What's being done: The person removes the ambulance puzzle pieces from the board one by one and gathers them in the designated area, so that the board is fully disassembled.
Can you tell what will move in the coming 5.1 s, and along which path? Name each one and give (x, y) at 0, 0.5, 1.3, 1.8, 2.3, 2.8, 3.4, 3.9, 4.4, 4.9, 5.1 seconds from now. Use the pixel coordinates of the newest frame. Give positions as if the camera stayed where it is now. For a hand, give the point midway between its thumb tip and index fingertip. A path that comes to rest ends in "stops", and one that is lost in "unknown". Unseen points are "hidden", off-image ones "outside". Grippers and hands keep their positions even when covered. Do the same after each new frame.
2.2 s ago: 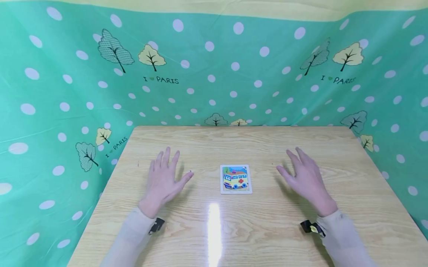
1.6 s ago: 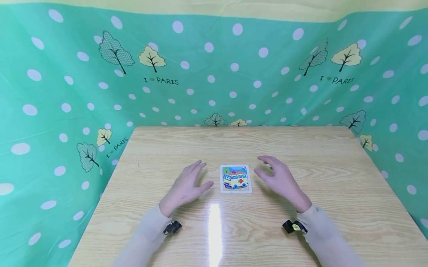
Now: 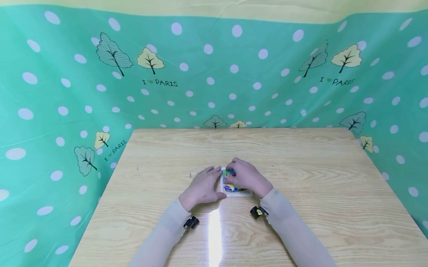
green corner puzzle piece: (227, 174) (227, 174) (228, 174) (227, 175) (228, 174) (234, 171) (249, 167) (261, 164) (275, 164) stops
right hand: (222, 177) (223, 177) (222, 176) (223, 178) (223, 175) (230, 173) (244, 169) (258, 166) (272, 166) stops

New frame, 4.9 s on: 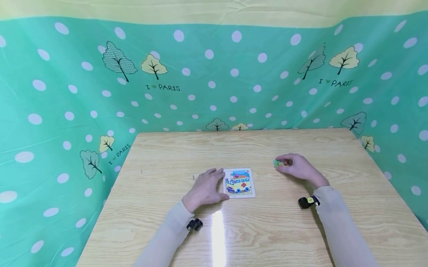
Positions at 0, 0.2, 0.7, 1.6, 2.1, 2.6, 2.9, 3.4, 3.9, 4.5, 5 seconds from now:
right hand: (275, 165) (275, 165) (275, 163) (263, 167) (252, 171) (242, 173) (236, 173) (228, 176) (228, 177) (229, 176) (231, 175)

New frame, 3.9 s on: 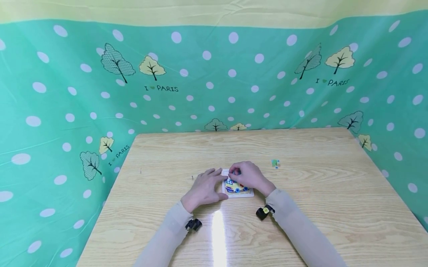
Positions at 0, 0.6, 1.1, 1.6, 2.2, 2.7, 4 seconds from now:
blue and orange edge puzzle piece: (237, 172) (237, 172) (236, 173) (236, 173) (235, 173) (240, 170) (276, 162)
right hand: (227, 176) (227, 175) (230, 175) (232, 175) (234, 172) (240, 169) (278, 158)

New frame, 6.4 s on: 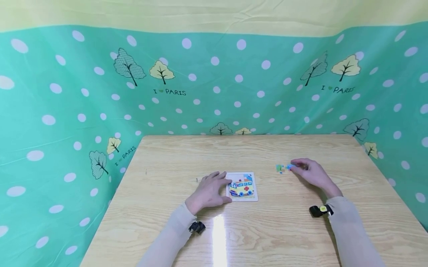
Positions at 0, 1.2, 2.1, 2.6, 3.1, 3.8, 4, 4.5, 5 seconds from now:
blue corner puzzle piece: (248, 177) (248, 177) (248, 177) (249, 177) (249, 178) (252, 175) (254, 175) (265, 172) (278, 168)
right hand: (290, 165) (251, 176) (242, 176) (243, 179) (245, 180) (248, 178) (250, 178) (262, 175) (276, 171)

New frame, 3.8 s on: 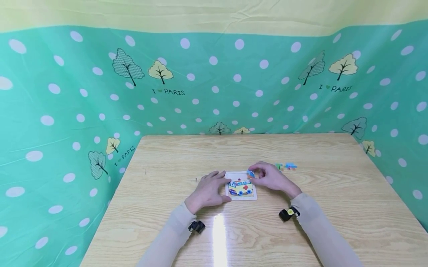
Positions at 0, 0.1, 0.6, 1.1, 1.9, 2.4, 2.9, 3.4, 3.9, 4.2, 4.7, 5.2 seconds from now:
blue corner puzzle piece: (251, 174) (253, 174) (264, 171) (277, 167) (299, 165) (303, 165) stops
right hand: (247, 177) (249, 177) (261, 174) (275, 170) (296, 166) (300, 166) (301, 166) (301, 166) (299, 165) (291, 165) (272, 172) (256, 176)

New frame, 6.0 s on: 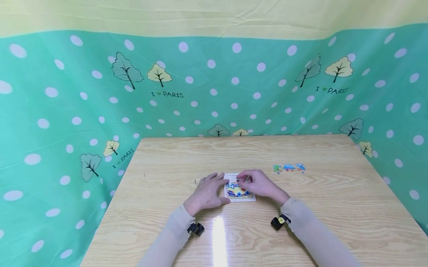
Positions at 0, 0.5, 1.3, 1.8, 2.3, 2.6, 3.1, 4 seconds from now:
ambulance windshield puzzle piece: (231, 185) (231, 185) (231, 185) (231, 185) (232, 185) (232, 185) (233, 185) (239, 182)
right hand: (235, 183) (227, 187) (228, 188) (228, 189) (228, 189) (228, 188) (229, 186) (241, 179)

